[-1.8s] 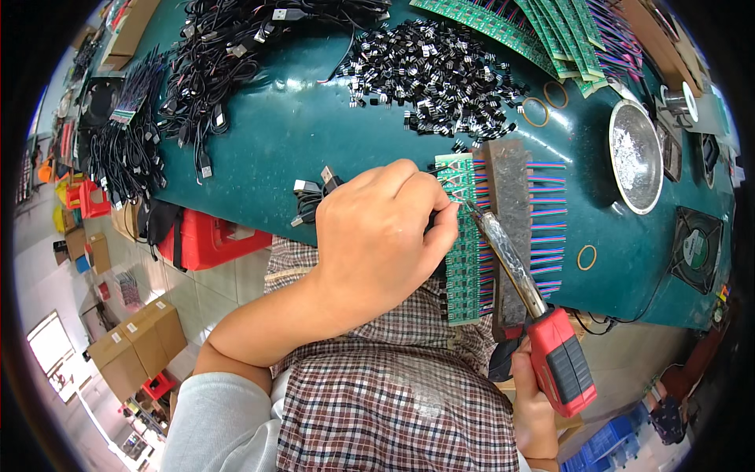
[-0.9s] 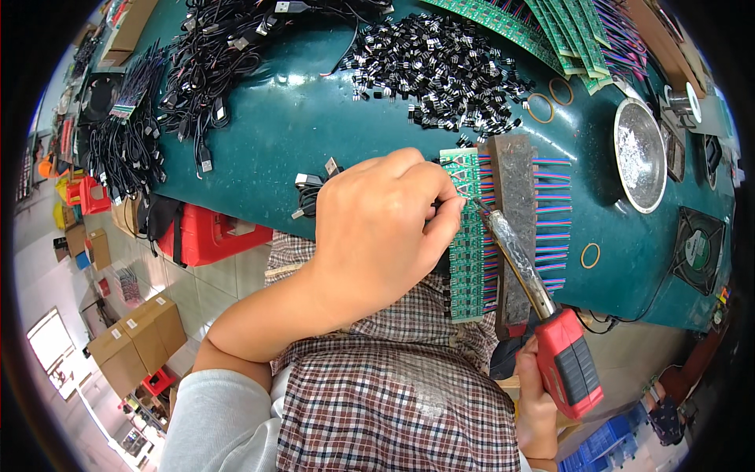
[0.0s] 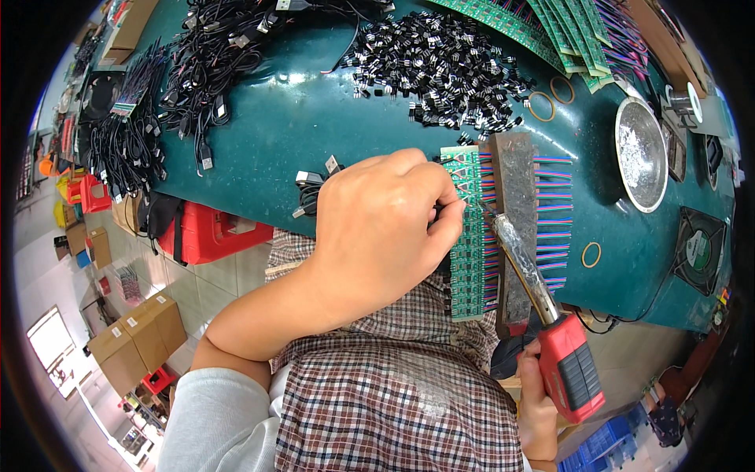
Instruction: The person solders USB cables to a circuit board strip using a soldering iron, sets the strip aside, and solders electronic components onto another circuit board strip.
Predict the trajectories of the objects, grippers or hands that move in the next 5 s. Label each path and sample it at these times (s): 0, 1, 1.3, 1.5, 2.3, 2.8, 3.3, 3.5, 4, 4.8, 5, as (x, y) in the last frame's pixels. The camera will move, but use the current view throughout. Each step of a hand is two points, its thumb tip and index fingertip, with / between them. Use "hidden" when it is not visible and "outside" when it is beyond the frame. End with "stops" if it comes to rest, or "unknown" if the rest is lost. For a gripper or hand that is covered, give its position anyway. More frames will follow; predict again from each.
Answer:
red soldering gun: (563, 339) (562, 338) (566, 336) (569, 329) (561, 305) (561, 300) (570, 309) (573, 308) (589, 321) (605, 321) (626, 275)
black USB cable: (311, 197) (318, 196) (331, 196) (343, 196) stops
bunch of black USB cables: hidden hidden hidden hidden outside outside outside (271, 45) (268, 99) (267, 106) (267, 106)
black USB cable: hidden hidden hidden hidden hidden hidden hidden hidden hidden (349, 175) (414, 227)
left hand: (446, 199)/(437, 204) (453, 204)/(441, 205) (434, 156)/(429, 145) outside outside outside outside (279, 55)/(278, 41) (311, 118)/(280, 87) (376, 161)/(383, 150) (454, 246)/(452, 239)
right hand: (512, 364)/(529, 349) (513, 365)/(527, 351) (528, 353)/(535, 349) (531, 349)/(538, 342) (517, 319)/(538, 295) (515, 326)/(529, 304) (527, 333)/(541, 319) (540, 334)/(547, 325) (546, 344)/(555, 334) (549, 341)/(562, 330) (545, 311)/(571, 288)

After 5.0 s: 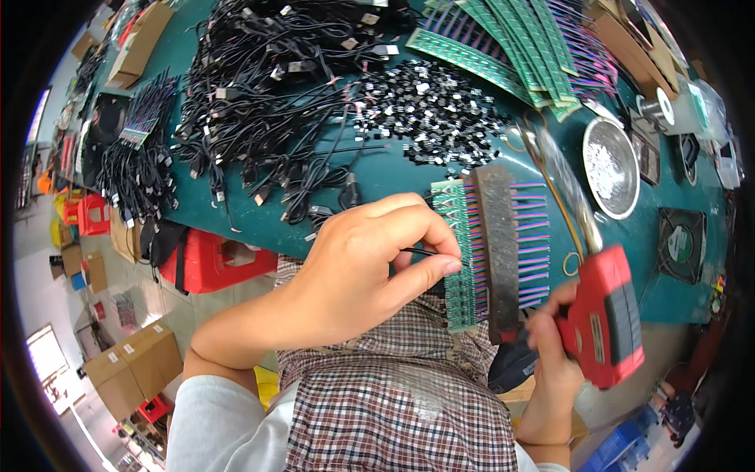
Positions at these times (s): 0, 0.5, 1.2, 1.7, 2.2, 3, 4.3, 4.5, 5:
red soldering gun: (604, 277) (558, 210) (580, 345) (533, 359) (538, 360) (535, 365) (549, 364) stops
black USB cable: (413, 250) (440, 284) (313, 246) (317, 250) (317, 249) (315, 244) (322, 242) stops
black USB cable: (313, 179) (313, 179) (313, 179) (313, 179) (313, 179) (313, 179) (347, 124) (348, 130) (379, 204)
left hand: (447, 264)/(445, 259) (458, 291)/(461, 278) (445, 235)/(431, 240) (443, 233)/(430, 245) (441, 233)/(429, 244) (436, 244)/(441, 240) (352, 126)/(335, 125) (350, 133)/(338, 124) (394, 166)/(388, 161)
right hand: (533, 317)/(555, 295) (482, 291)/(507, 252) (515, 373)/(536, 354) (496, 376)/(505, 367) (499, 371)/(511, 366) (498, 377)/(512, 369) (501, 382)/(513, 375) stops

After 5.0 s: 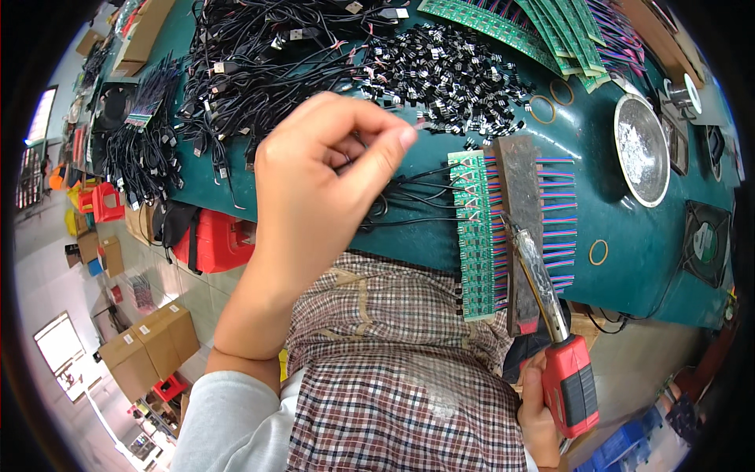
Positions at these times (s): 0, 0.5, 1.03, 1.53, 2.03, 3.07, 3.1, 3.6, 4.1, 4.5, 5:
red soldering gun: (566, 356) (553, 362) (544, 353) (556, 359) (557, 365) (559, 363) (560, 364) (560, 364) (573, 359) (601, 341) (600, 242)
black USB cable: (383, 177) (444, 236) (447, 239) (449, 240) (316, 220) (320, 219) (320, 221) (368, 226) stops
black USB cable: hidden (307, 157) (307, 157) (307, 157) (307, 157) (307, 157) (307, 157) (361, 115) (349, 113) (356, 107) (497, 283)
left hand: (401, 135)/(394, 129) (459, 222)/(448, 224) (457, 223)/(446, 230) (457, 224)/(448, 230) (459, 234)/(463, 224) (457, 232)/(461, 223) (458, 232)/(462, 224) (375, 110)/(364, 100) (370, 109)/(355, 96) (345, 97)/(339, 95) (480, 286)/(490, 276)
right hand: (515, 374)/(529, 367) (511, 376)/(522, 370) (511, 365)/(520, 361) (508, 375)/(520, 368) (511, 381)/(524, 374) (511, 378)/(525, 375) (511, 378)/(525, 374) (513, 378)/(528, 371) (520, 375)/(534, 368) (543, 356)/(555, 342) (501, 294)/(553, 251)

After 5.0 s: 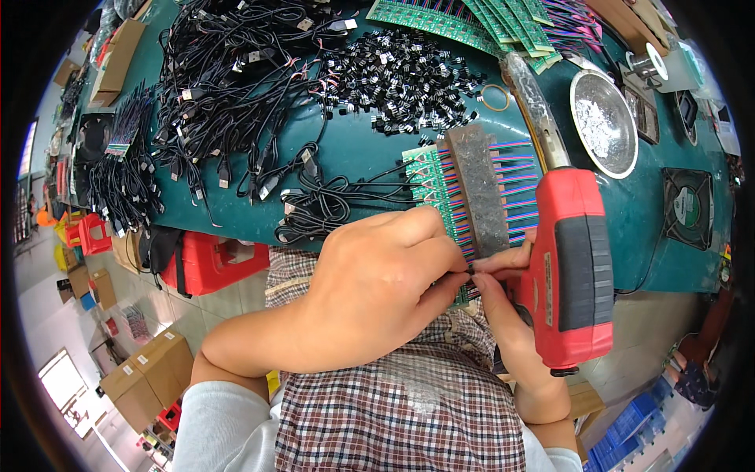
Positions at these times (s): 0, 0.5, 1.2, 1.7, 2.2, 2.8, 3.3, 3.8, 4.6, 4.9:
red soldering gun: (569, 218) (659, 257) (562, 348) (531, 346) (546, 352) (541, 355) (534, 352) (541, 354) (552, 351) (559, 351)
black USB cable: (465, 270) (411, 277) (408, 239) (413, 239) (414, 238) (289, 239) (291, 236) (293, 236) (300, 247) (300, 247)
black USB cable: hidden hidden (266, 168) (266, 168) (266, 168) (266, 168) (266, 168) (266, 168) (307, 130) (272, 145)
left hand: (449, 276)/(457, 265) (454, 279)/(452, 269) (428, 227)/(417, 225) (426, 225)/(416, 227) (427, 226)/(415, 227) (429, 227)/(419, 220) (423, 227)/(425, 217) (425, 227)/(429, 216) (324, 126)/(304, 124) (294, 114)/(280, 116)
right hand: (474, 282)/(521, 233) (552, 280)/(612, 248) (500, 372)/(526, 352) (498, 361)/(510, 352) (499, 365)/(511, 360) (500, 373)/(514, 363) (502, 364)/(513, 359) (503, 366)/(514, 361) (507, 372)/(520, 365) (511, 370)/(524, 361)

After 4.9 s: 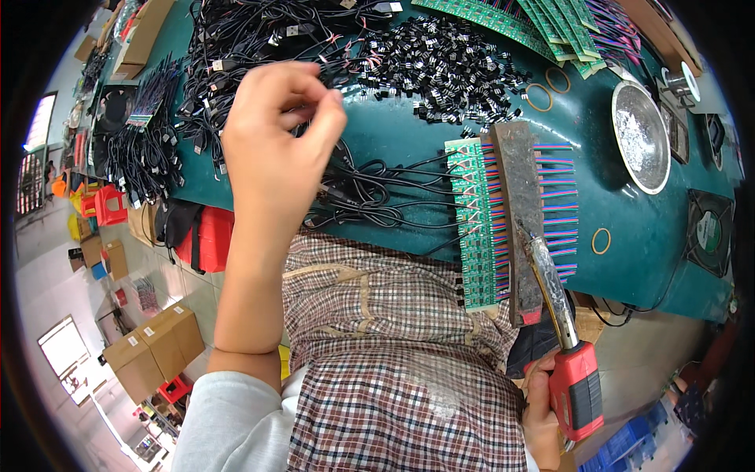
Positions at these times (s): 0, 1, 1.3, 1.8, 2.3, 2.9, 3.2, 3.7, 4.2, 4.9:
red soldering gun: (573, 362) (606, 251) (613, 273) (578, 362) (548, 361) (549, 361) (551, 366) (549, 371) (546, 368) (562, 371)
black USB cable: (309, 122) (492, 304) (471, 283) (438, 250) (440, 248) (442, 250) (443, 251) (445, 253) (449, 253) (451, 289)
left hand: (335, 92)/(319, 93) (477, 312)/(486, 296) (455, 278)/(462, 273) (463, 238)/(451, 240) (466, 234)/(449, 241) (464, 235)/(450, 241) (464, 236)/(449, 241) (466, 240)/(451, 245) (466, 242)/(452, 246) (461, 249)/(446, 253)
right hand: (525, 376)/(538, 369) (500, 314)/(543, 268) (531, 307)/(564, 289) (521, 383)/(535, 372) (506, 381)/(525, 367) (514, 374)/(531, 367) (518, 370)/(532, 368) (519, 376)/(535, 369) (517, 376)/(532, 372) (520, 378)/(534, 375)

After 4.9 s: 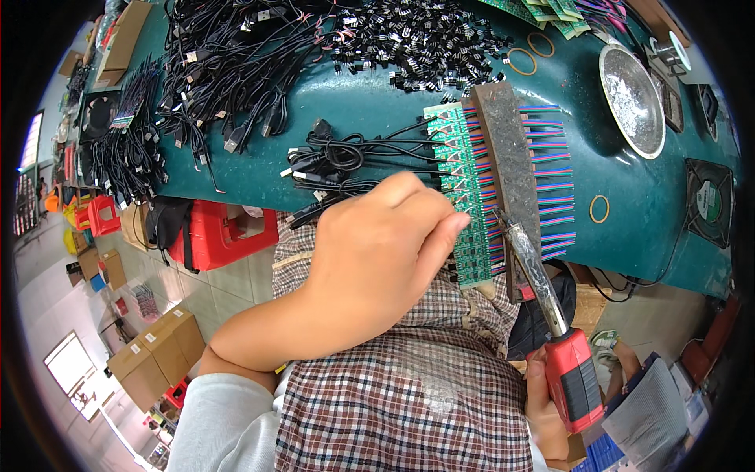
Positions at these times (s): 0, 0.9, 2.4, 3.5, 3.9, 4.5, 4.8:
red soldering gun: (567, 350) (569, 347) (567, 342) (581, 330) (583, 333) (613, 265) (607, 257)
black USB cable: (444, 265) (426, 278) hidden (421, 259) stops
black USB cable: hidden hidden hidden (289, 63) (264, 81) (447, 271) (462, 287)
left hand: (450, 221)/(435, 226) (450, 198)/(445, 194) (453, 199)/(445, 199) (305, 54)/(292, 51) (287, 49)/(280, 45) (478, 276)/(479, 266) (478, 288)/(485, 279)
right hand: (523, 359)/(537, 356) (518, 364)/(529, 358) (517, 360)/(528, 356) (546, 344)/(548, 339) (549, 349)/(552, 347) (501, 312)/(552, 263) (500, 297)/(537, 265)

